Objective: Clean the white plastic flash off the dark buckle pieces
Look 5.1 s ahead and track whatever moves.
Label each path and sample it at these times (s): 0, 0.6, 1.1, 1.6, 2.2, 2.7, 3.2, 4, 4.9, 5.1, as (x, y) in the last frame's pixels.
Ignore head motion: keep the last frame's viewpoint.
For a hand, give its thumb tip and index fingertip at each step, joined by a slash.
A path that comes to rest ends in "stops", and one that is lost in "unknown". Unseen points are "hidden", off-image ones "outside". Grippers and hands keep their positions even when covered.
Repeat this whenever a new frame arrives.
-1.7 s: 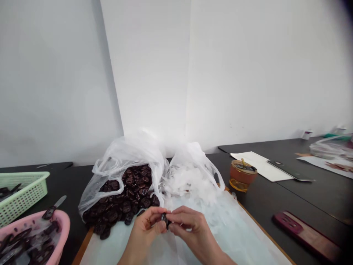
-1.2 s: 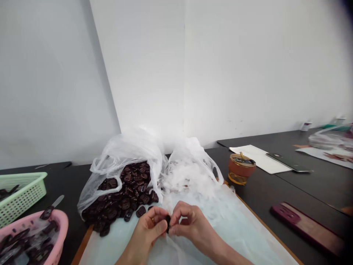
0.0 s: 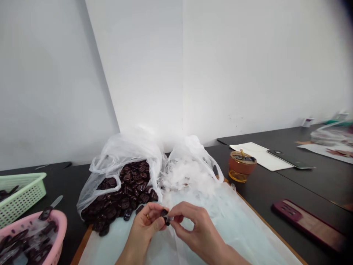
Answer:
dark buckle piece: (166, 217) (167, 218) (167, 219) (169, 220) (168, 217) (169, 220) (173, 220) hidden hidden hidden
left hand: (165, 217)/(162, 210) (166, 218)/(162, 211) (167, 220)/(163, 212) (170, 223)/(166, 215) (169, 222)/(164, 214) (166, 217)/(161, 214) (157, 208)/(148, 209) (63, 194)/(80, 190) (162, 210)/(162, 203) (163, 211)/(162, 203)
right hand: (175, 221)/(168, 219) (176, 223)/(164, 222) (176, 223)/(165, 222) (178, 227)/(166, 226) (174, 223)/(165, 225) (172, 229)/(166, 219) (174, 225)/(170, 218) (187, 208)/(186, 205) (179, 215)/(178, 215) (183, 221)/(172, 207)

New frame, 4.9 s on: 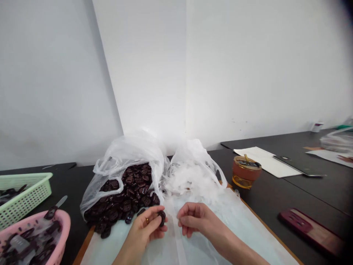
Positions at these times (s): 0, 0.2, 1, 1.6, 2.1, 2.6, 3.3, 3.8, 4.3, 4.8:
dark buckle piece: (162, 218) (161, 217) (164, 215) (163, 219) (165, 224) (166, 227) (167, 227) (168, 227) (169, 223) (170, 226)
translucent white plastic strip: hidden hidden (175, 215) (172, 223) (170, 225) (170, 226) (170, 220) hidden hidden hidden
left hand: (163, 214)/(163, 207) (164, 215)/(163, 207) (163, 214)/(161, 218) (159, 212)/(161, 209) (165, 214)/(165, 214) (167, 216)/(167, 220) (167, 216)/(163, 226) (168, 216)/(168, 220) (170, 221)/(172, 212) (172, 222)/(175, 214)
right hand: (181, 220)/(179, 219) (184, 226)/(174, 212) (176, 214)/(178, 216) (178, 223)/(177, 227) (180, 232)/(175, 239) (177, 234)/(170, 235) (172, 221)/(172, 223) (169, 223)/(168, 222) (171, 222)/(170, 214) (174, 215)/(176, 219)

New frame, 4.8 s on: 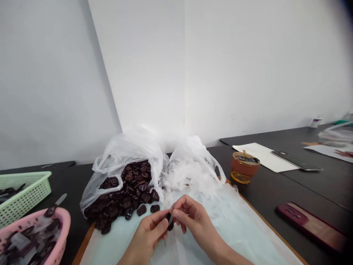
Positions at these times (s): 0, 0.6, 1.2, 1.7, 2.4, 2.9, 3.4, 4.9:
dark buckle piece: (170, 222) (170, 217) (168, 215) (167, 214) (168, 215) (172, 221) (175, 219) hidden
left hand: (171, 218)/(174, 210) (173, 217)/(175, 209) (167, 214)/(168, 204) (167, 215)/(168, 204) (171, 222)/(171, 208) (168, 216)/(167, 208) (168, 213)/(169, 222) (164, 209)/(167, 219)
right hand: (173, 210)/(176, 214) (170, 220)/(173, 217) (175, 216)/(168, 216) (174, 216)/(165, 217) (173, 218)/(168, 220) (168, 232)/(165, 218) (170, 225)/(166, 216) (173, 223)/(173, 217)

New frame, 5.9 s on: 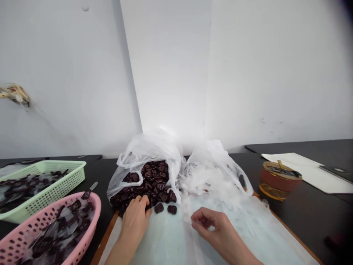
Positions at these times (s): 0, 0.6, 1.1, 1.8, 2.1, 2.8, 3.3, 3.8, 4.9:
dark buckle piece: hidden (182, 218) (182, 216) (183, 218) (184, 221) (183, 223) (190, 234) (189, 237) (186, 223)
translucent white plastic strip: (189, 220) (189, 220) (189, 218) (190, 220) (190, 222) (191, 225) (191, 227) (194, 226) hidden
left hand: (147, 211)/(149, 209) (181, 217)/(179, 220) (181, 214)/(177, 222) (187, 224)/(181, 214) (188, 226)/(183, 215) (184, 221)/(181, 214) (192, 231)/(190, 227) (190, 236)/(187, 229) (190, 229)/(184, 218)
right hand: (195, 221)/(193, 225) (191, 219)/(193, 225) (195, 219)/(194, 225) (193, 222)/(195, 228) (193, 224)/(195, 230) (190, 225)/(185, 227) (192, 222)/(196, 230) (196, 214)/(197, 226) (192, 230)/(186, 229)

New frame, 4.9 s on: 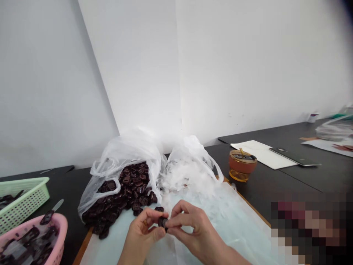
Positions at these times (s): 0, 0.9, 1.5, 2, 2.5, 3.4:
dark buckle piece: (163, 223) (165, 224) (166, 223) (167, 224) (173, 223) hidden
left hand: (167, 228)/(163, 218) (171, 232)/(166, 220) (168, 229)/(165, 216) (166, 220)/(166, 216) (157, 217)/(155, 219) (66, 198)/(83, 192)
right hand: (169, 228)/(163, 230) (170, 230)/(164, 233) (169, 225)/(166, 228) (169, 229)/(166, 232) (177, 231)/(169, 223) (187, 218)/(185, 215)

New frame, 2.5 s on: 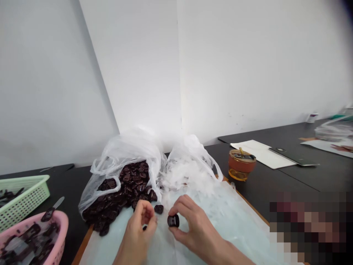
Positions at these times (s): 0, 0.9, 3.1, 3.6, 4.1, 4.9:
dark buckle piece: hidden (150, 240) hidden (162, 237) (161, 229) (160, 219)
translucent white plastic strip: hidden hidden (183, 194) (180, 210) (169, 227) (171, 216)
left hand: (157, 215)/(155, 217) (67, 196)/(84, 190) unknown
right hand: (176, 228)/(169, 221) (186, 216)/(185, 213) (191, 187)/(192, 188) (183, 212)/(189, 204) (168, 231)/(171, 222) (173, 209)/(177, 213)

